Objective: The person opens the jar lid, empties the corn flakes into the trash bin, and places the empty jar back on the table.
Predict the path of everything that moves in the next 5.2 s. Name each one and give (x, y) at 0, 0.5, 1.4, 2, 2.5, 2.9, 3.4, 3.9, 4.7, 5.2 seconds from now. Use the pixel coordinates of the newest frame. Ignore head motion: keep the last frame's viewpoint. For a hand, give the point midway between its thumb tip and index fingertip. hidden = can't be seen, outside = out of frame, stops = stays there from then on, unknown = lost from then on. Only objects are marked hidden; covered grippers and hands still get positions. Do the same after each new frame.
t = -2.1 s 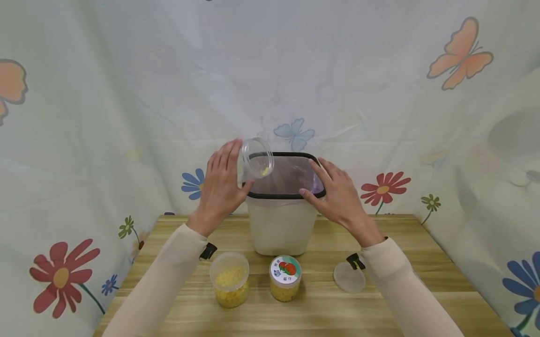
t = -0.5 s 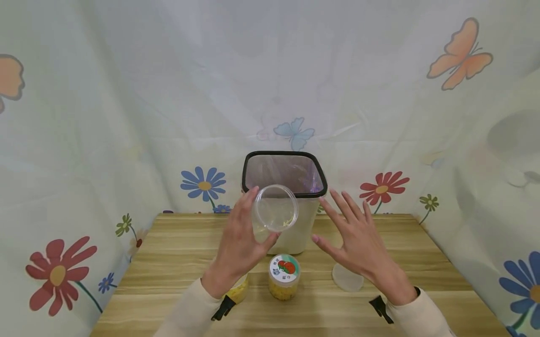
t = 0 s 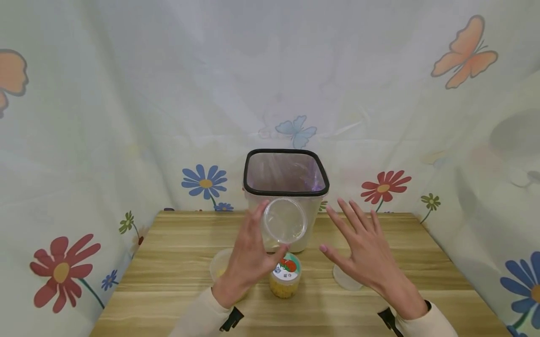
empty clear plastic jar: (283, 224) (291, 233) (311, 251) (322, 258) (329, 261) (333, 264) stops
left hand: (282, 222) (291, 232) (313, 248) (322, 255) (328, 257) (333, 261) (333, 267) (333, 269) (333, 265) (333, 262)
right hand: (327, 226) (336, 236) (354, 249) (361, 255) (365, 259) (365, 261) stops

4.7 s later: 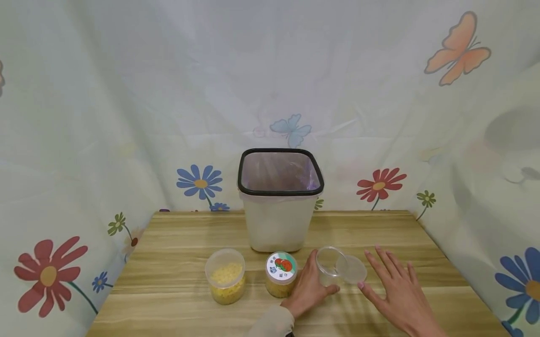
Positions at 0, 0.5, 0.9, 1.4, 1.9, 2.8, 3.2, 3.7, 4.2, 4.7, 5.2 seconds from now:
left hand: (330, 264) (329, 261) (331, 253) (324, 249) (312, 250) (290, 252) (288, 257) (287, 257) (284, 260) (284, 265) (286, 265)
right hand: (362, 263) (362, 262) (362, 260) (355, 259) (344, 253) (315, 252) (309, 253) (307, 255) (305, 256) stops

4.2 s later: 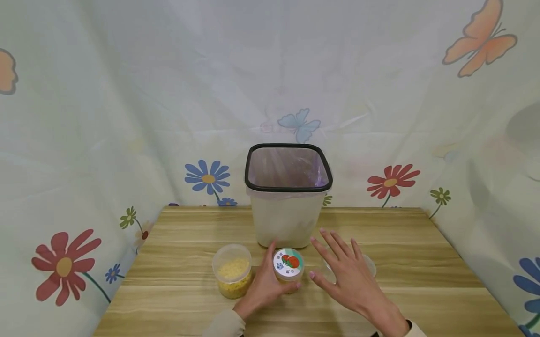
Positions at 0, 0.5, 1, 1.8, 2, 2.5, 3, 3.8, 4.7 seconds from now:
corn flake jar with tomato-label lid: (288, 269) (288, 268) (284, 266) (282, 254) (282, 252) (282, 247) (284, 245) (283, 246) (283, 250)
left hand: (291, 257) (291, 262) (293, 262) (290, 249) (289, 247) (288, 241) (290, 240) (289, 242) (290, 245)
right hand: (313, 254) (312, 253) (310, 251) (303, 242) (301, 241) (294, 238) (286, 235) (284, 238) (285, 245)

